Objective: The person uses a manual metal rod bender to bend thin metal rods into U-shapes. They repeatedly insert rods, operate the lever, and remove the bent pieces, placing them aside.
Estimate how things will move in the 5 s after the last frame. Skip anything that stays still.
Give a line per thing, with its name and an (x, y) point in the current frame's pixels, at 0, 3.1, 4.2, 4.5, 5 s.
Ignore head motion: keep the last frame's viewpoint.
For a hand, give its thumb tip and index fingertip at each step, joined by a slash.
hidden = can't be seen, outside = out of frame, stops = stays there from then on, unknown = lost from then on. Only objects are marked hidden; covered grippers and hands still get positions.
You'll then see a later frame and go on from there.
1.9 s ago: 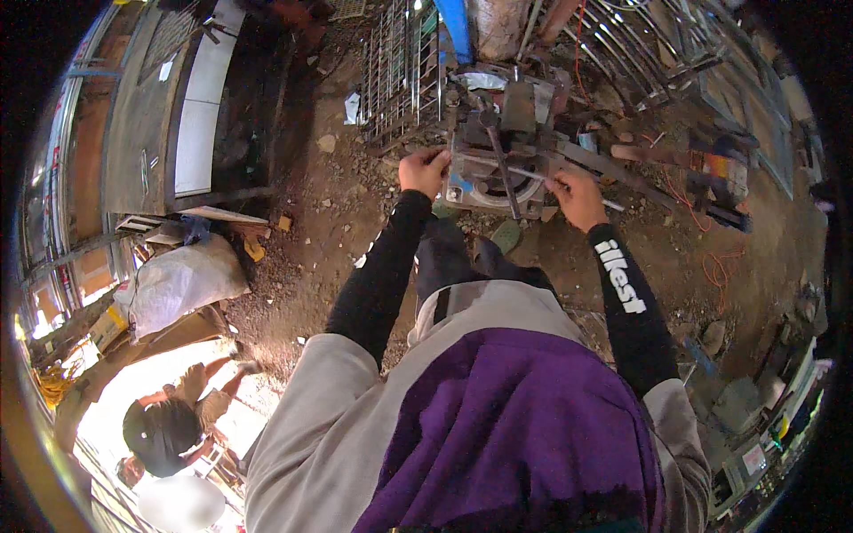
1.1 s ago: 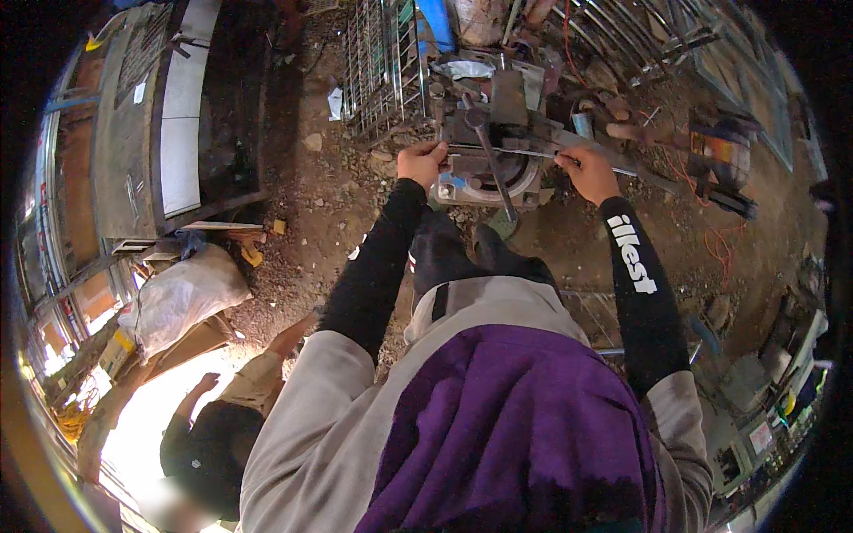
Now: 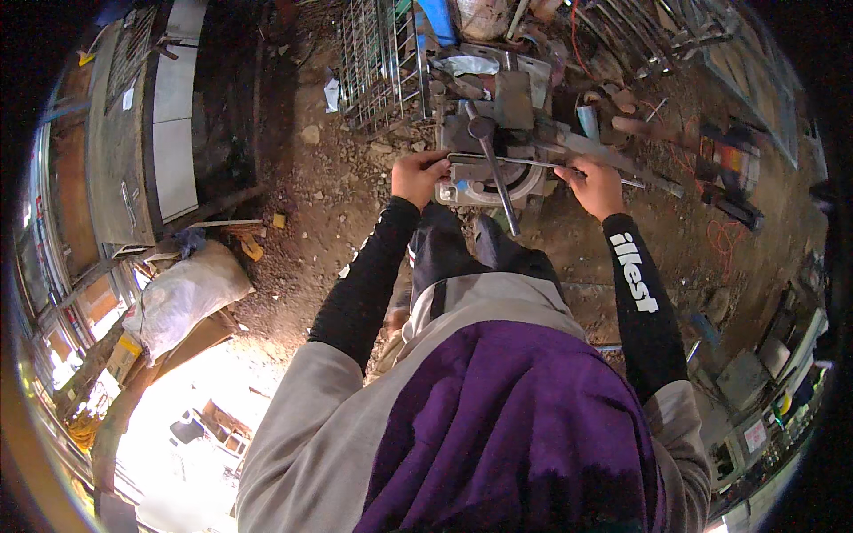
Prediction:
thin metal rod with hooked end: (529, 163) (750, 365) (503, 212) (513, 202) (520, 216)
right hand: (558, 170)/(574, 171) (603, 221)/(623, 186) (518, 238)/(518, 244) (527, 229)/(528, 236) (527, 235)/(527, 239)

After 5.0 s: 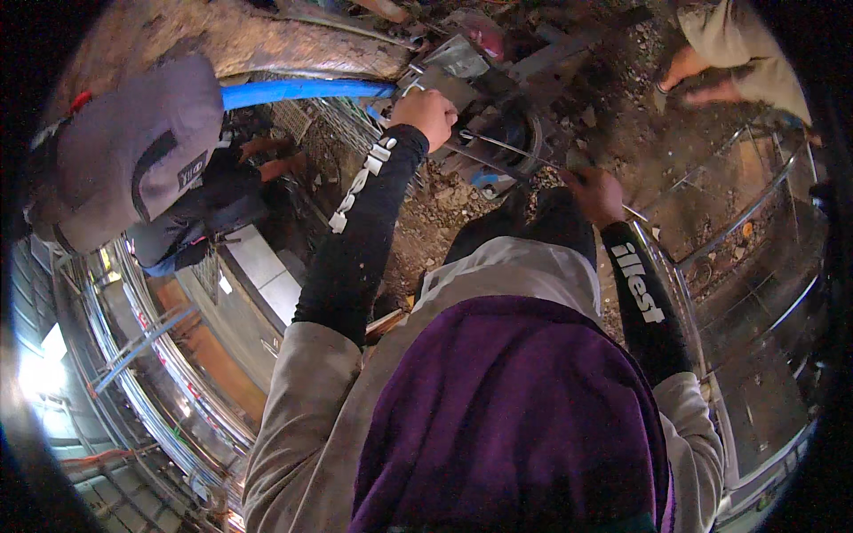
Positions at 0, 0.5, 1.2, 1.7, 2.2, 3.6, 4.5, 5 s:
thin metal rod with hooked end: (548, 163) (547, 175) (551, 160) (553, 144) (538, 173) (533, 168) (550, 165) (550, 178)
steel lever handle of the bender: (477, 160) (477, 160) (477, 160) (477, 160) (477, 160) (477, 160) (486, 182) (496, 182)
left hand: (452, 116)/(448, 116) (450, 132)/(448, 131) (447, 118)/(447, 117) (449, 118)/(449, 115) (447, 130)/(447, 126) (452, 128)/(453, 127) (448, 163)/(411, 157) (458, 169)/(417, 160)
right hand: (564, 172)/(574, 175) (560, 183)/(566, 185) (560, 168)/(568, 168) (570, 151)/(574, 146) (552, 183)/(560, 182) (559, 186)/(566, 190) (568, 177)/(577, 174) (565, 188)/(569, 189)

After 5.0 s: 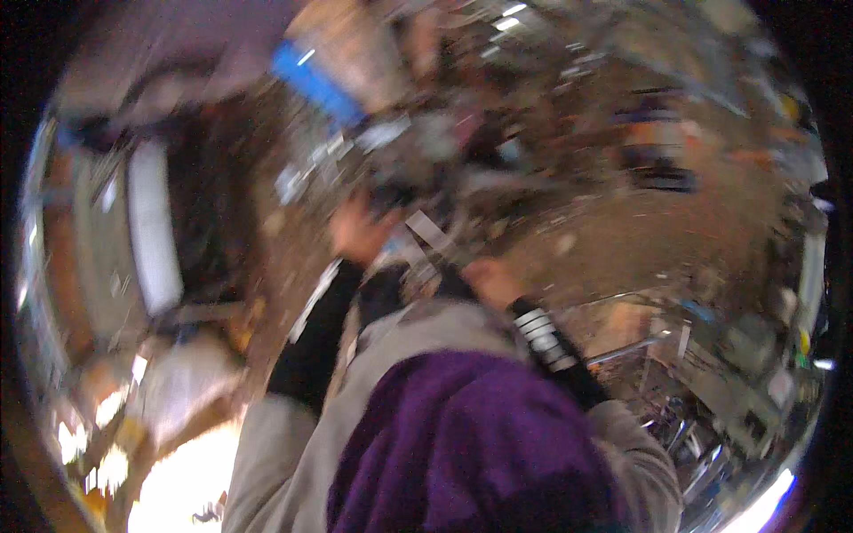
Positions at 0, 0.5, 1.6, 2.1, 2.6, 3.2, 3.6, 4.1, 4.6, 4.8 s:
thin metal rod with hooked end: (456, 260) (427, 269) (435, 262) (443, 260) (434, 274) (443, 266) (448, 270) (449, 270) (450, 263) (446, 269)
steel lever handle of the bender: (421, 243) (381, 261) (341, 229) (348, 210) (353, 227) (383, 226) (370, 213) (360, 220) (354, 220) (381, 238)
left hand: (395, 217)/(364, 192) (371, 242)/(330, 212) (344, 248)/(333, 195) (359, 243)/(351, 199) (346, 239)/(346, 239) (374, 244)/(376, 248) (355, 225)/(352, 246) (360, 234)/(341, 235) (357, 230)/(336, 235) (389, 240)/(383, 267)
right hand: (465, 273)/(466, 275) (442, 284)/(446, 286) (446, 271)/(447, 275) (457, 277)/(456, 271) (445, 294)/(442, 288) (445, 292)/(445, 288) (455, 294)/(456, 283) (459, 296)/(461, 283) (463, 292)/(463, 280) (459, 299)/(459, 286)

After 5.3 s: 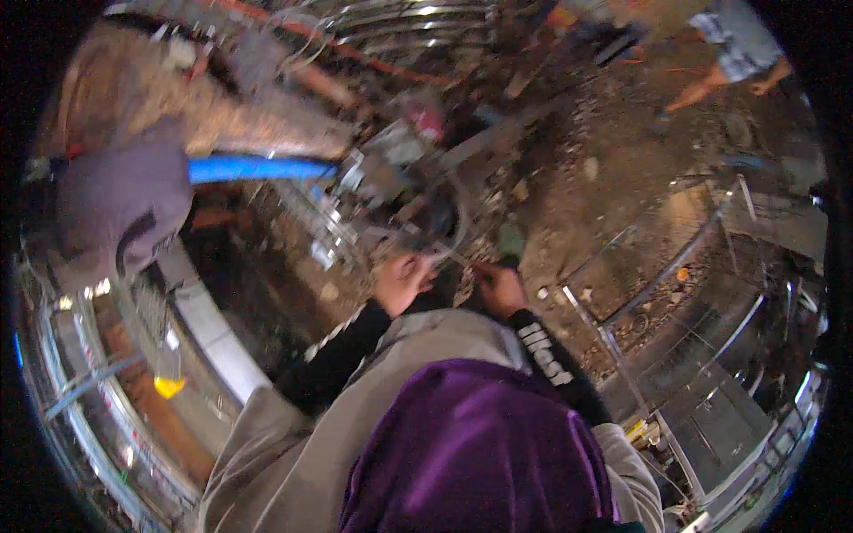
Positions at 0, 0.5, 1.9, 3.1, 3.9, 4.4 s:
steel lever handle of the bender: (404, 241) (402, 226) (415, 229) (336, 256) (342, 248) (336, 253)
left hand: (424, 257)/(426, 262) (382, 228)/(370, 207) (389, 218)/(340, 217) (366, 242)/(344, 221) (319, 245)/(317, 254) (326, 201)/(319, 202)

